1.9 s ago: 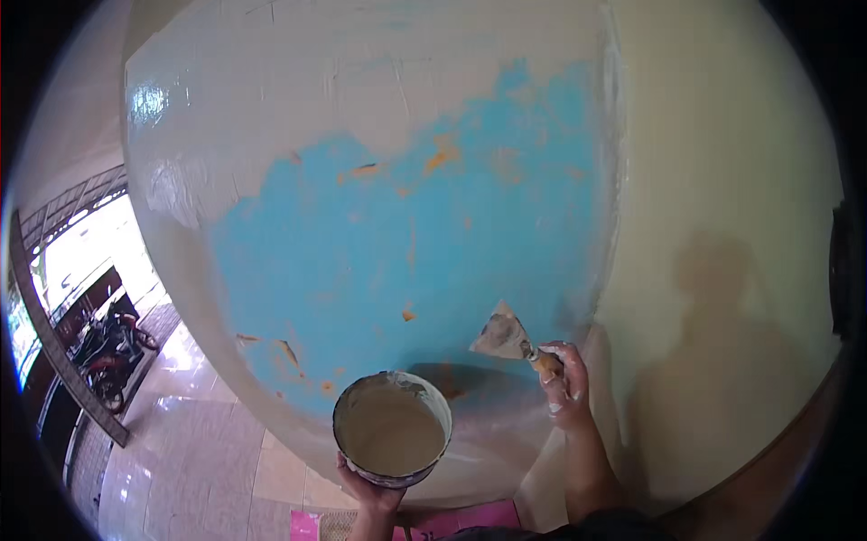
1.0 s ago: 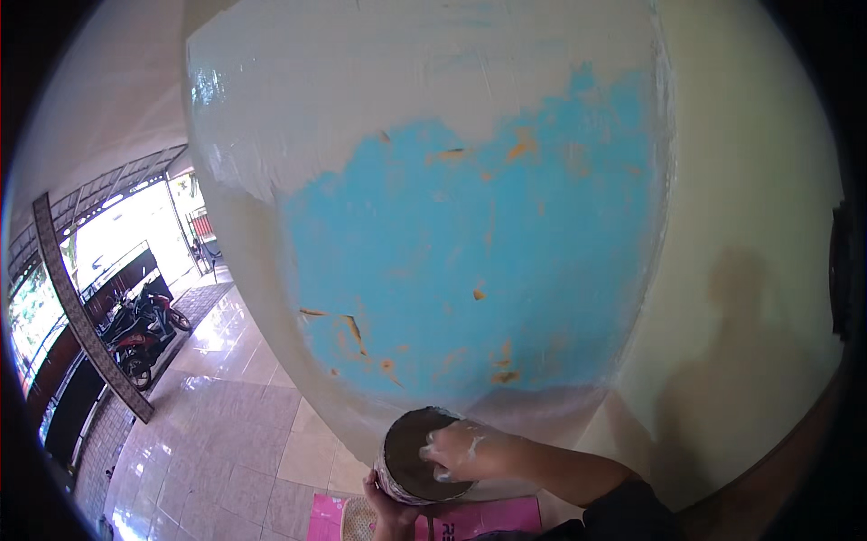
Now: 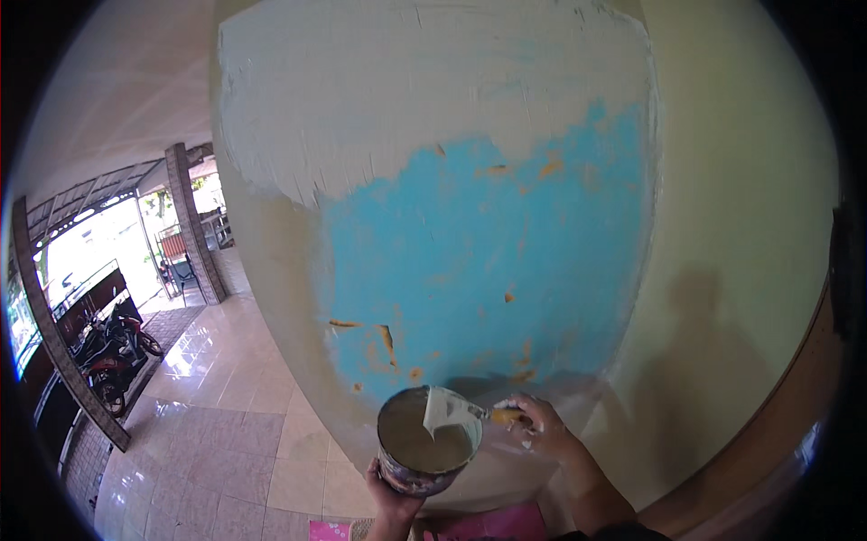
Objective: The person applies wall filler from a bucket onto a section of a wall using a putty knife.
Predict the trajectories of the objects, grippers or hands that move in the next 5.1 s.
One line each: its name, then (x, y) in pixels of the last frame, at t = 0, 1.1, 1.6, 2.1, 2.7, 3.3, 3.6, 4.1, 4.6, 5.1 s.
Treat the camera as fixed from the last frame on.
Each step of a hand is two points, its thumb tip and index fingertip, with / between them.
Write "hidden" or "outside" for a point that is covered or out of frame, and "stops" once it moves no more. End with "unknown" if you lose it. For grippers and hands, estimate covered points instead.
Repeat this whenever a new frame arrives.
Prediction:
small bucket of wall filler: (427, 441) hidden (445, 428) (441, 426) (432, 431) (433, 437) (427, 441) (458, 451) (484, 458) (464, 441)
putty knife with yellow handle: (474, 413) (488, 407) (590, 263) (666, 55) (683, 70) (680, 49) (667, 144) (557, 392) (540, 406) (522, 421)
right hand: (508, 432)/(500, 405) (526, 419)/(518, 403) (598, 304)/(601, 277) (666, 86)/(676, 73) (687, 107)/(700, 90) (685, 83)/(692, 64) (666, 185)/(676, 164) (584, 411)/(572, 390) (529, 457)/(525, 447) (568, 394)/(545, 409)

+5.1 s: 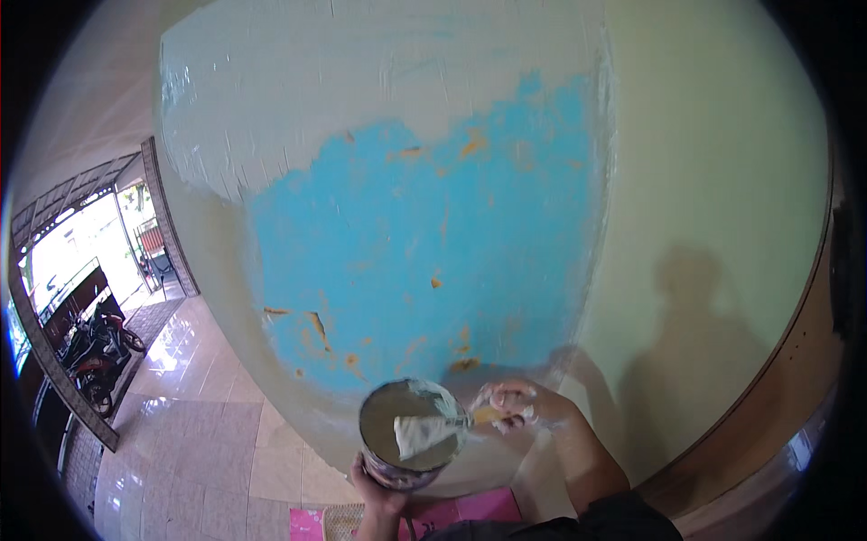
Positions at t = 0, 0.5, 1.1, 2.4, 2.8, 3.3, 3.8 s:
small bucket of wall filler: (409, 434) (394, 413) (382, 408) (382, 405) (375, 411) (375, 410) (385, 409)
putty knife with yellow handle: (450, 425) (446, 382) (535, 255) (605, 80) (623, 105) (602, 193) (592, 120)
left hand: (361, 455)/(386, 434) (348, 438)/(371, 416) (346, 435)/(371, 410) (346, 431)/(369, 409) (339, 444)/(363, 425) (340, 436)/(360, 416) (346, 433)/(371, 411)
right hand: (494, 403)/(476, 413) (481, 410)/(473, 384) (542, 300)/(555, 275) (604, 117)/(620, 105) (619, 144)/(636, 131) (596, 235)/(609, 222) (589, 152)/(601, 139)

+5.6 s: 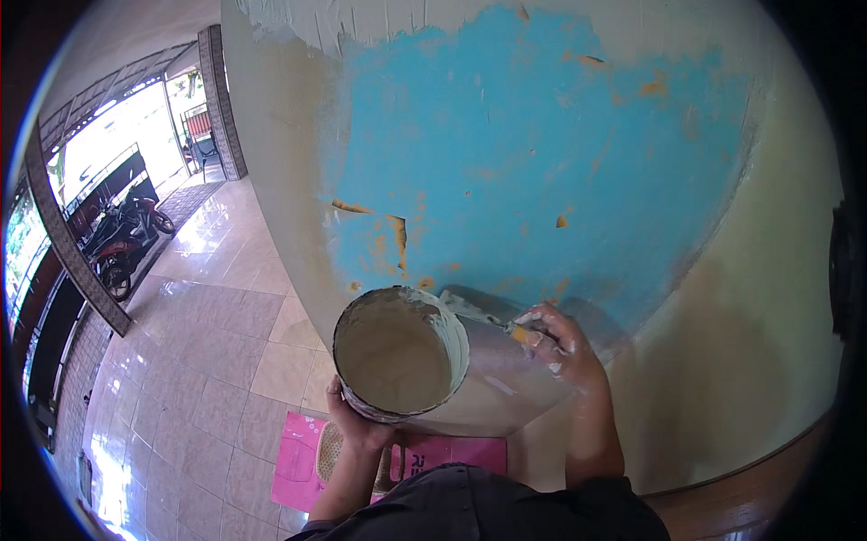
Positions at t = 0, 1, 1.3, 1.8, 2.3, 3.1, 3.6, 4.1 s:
small bucket of wall filler: (400, 354) (400, 363) (399, 371) (392, 373) (398, 376) (432, 370) (435, 374) (415, 366)
putty knife with yellow handle: (493, 321) (446, 345) (397, 334) hidden hidden (470, 369) (483, 369) (470, 348)
left hand: (336, 376)/(371, 352) (324, 369)/(364, 347) (329, 369)/(368, 351) (327, 372)/(364, 354) (336, 375)/(371, 359) (363, 374)/(396, 357) (380, 389)/(409, 371) (368, 388)/(393, 366)
right hand: (536, 338)/(526, 323) (464, 338)/(470, 326) (430, 353)/(432, 334) (414, 383)/(415, 370) (405, 383)/(407, 369) (510, 382)/(498, 362) (508, 383)/(510, 362) (502, 373)/(504, 354)

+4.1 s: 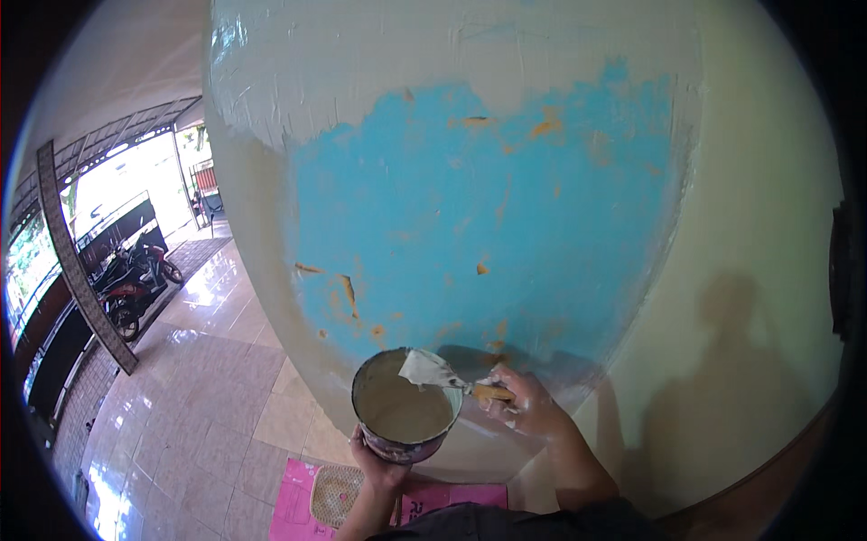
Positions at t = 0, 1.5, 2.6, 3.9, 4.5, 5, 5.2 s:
small bucket of wall filler: (406, 404) (395, 396) (399, 395) (395, 388) (401, 389) (407, 392) (410, 392)
putty knife with yellow handle: (454, 381) (464, 368) (667, 168) (631, 124) (659, 219) (627, 214) (666, 186)
left hand: (359, 425)/(384, 405) (354, 418)/(383, 396) (347, 413)/(376, 395) (342, 405)/(371, 390) (350, 403)/(379, 387) (361, 405)/(390, 387) (359, 409)/(387, 390)
right hand: (487, 405)/(489, 386) (502, 393)/(504, 374) (659, 206)/(678, 193) (620, 176)/(638, 162) (653, 249)/(669, 238) (617, 245)/(636, 230) (649, 227)/(667, 216)

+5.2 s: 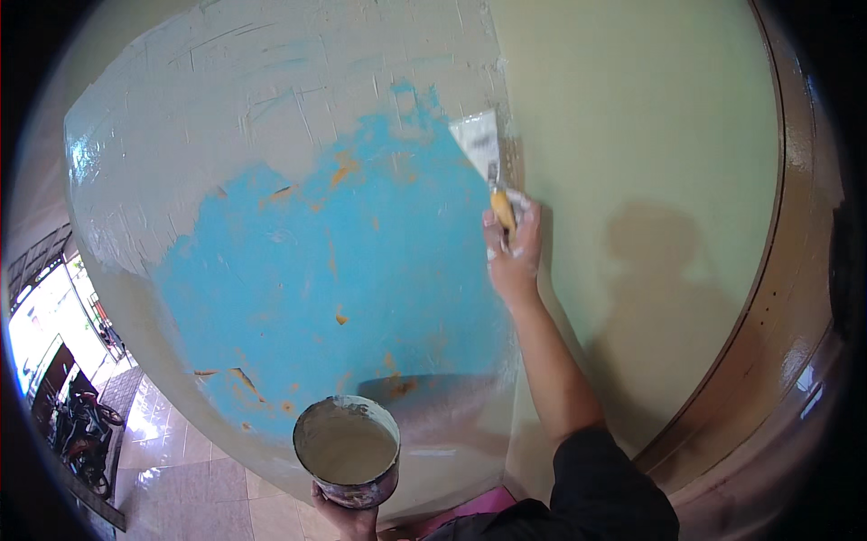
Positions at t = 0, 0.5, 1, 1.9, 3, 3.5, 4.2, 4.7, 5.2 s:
small bucket of wall filler: (347, 450) (342, 455) (334, 449) (343, 453) (336, 464) (304, 462) (318, 457) (341, 463) (323, 474)
putty knife with yellow handle: (489, 169) (456, 120) (483, 177) (437, 208) (436, 161) (397, 163) (367, 393) (375, 428) (410, 413)
left hand: (312, 484)/(327, 457) (308, 486)/(326, 459) (302, 479)/(319, 454) (314, 482)/(330, 454) (309, 494)/(323, 467) (277, 487)/(292, 464) (282, 481)/(299, 458) (302, 490)/(320, 468) (298, 502)/(314, 475)
right hand: (485, 214)/(501, 195) (464, 162)/(475, 137) (476, 215)/(491, 192) (440, 252)/(446, 226) (448, 211)/(446, 190) (398, 211)/(408, 183) (405, 407)/(391, 396) (420, 419)/(393, 410) (445, 410)/(423, 399)

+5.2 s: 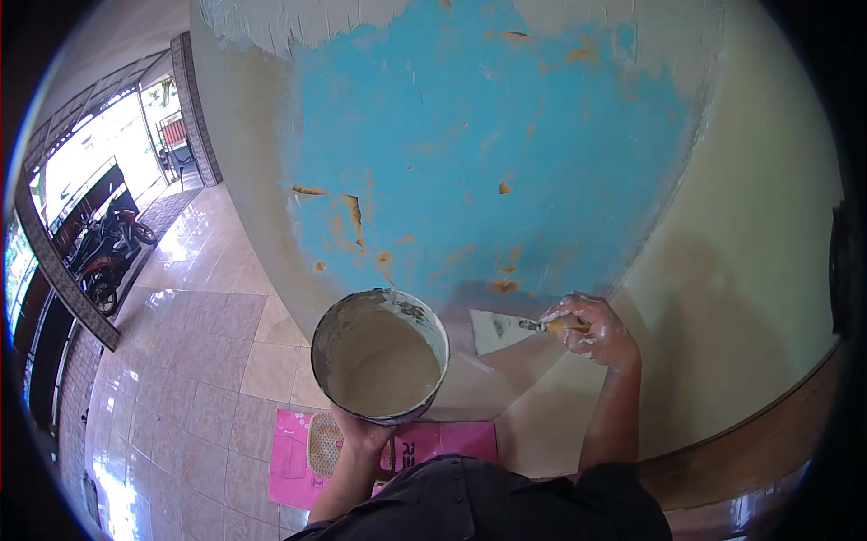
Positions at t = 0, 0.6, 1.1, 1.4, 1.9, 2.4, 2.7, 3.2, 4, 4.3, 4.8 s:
small bucket of wall filler: (381, 356) (400, 359) (377, 357) (380, 358) (381, 359) (378, 361) (383, 367) (387, 373) (390, 379) (399, 372) (399, 349)
putty knife with yellow handle: (526, 326) (485, 320) (465, 307) (455, 314) (464, 329) (414, 322) (393, 319) hidden hidden hidden (446, 337)
left hand: (337, 379)/(370, 353) (325, 378)/(363, 354) (317, 370)/(350, 348) (315, 366)/(350, 346) (321, 366)/(355, 350) (314, 362)/(348, 344) (314, 365)/(350, 346) (319, 371)/(352, 353) (327, 370)/(359, 356) (335, 374)/(368, 357) (351, 371)/(381, 349)
right hand: (562, 338)/(548, 317) (518, 332)/(504, 320) (497, 337)/(487, 313) (474, 340)/(476, 311) (495, 338)/(486, 324) (487, 328)/(462, 305) (427, 343)/(421, 330) (391, 391)/(390, 376) (385, 395)/(383, 380) (394, 394)/(390, 377) (498, 350)/(481, 322)

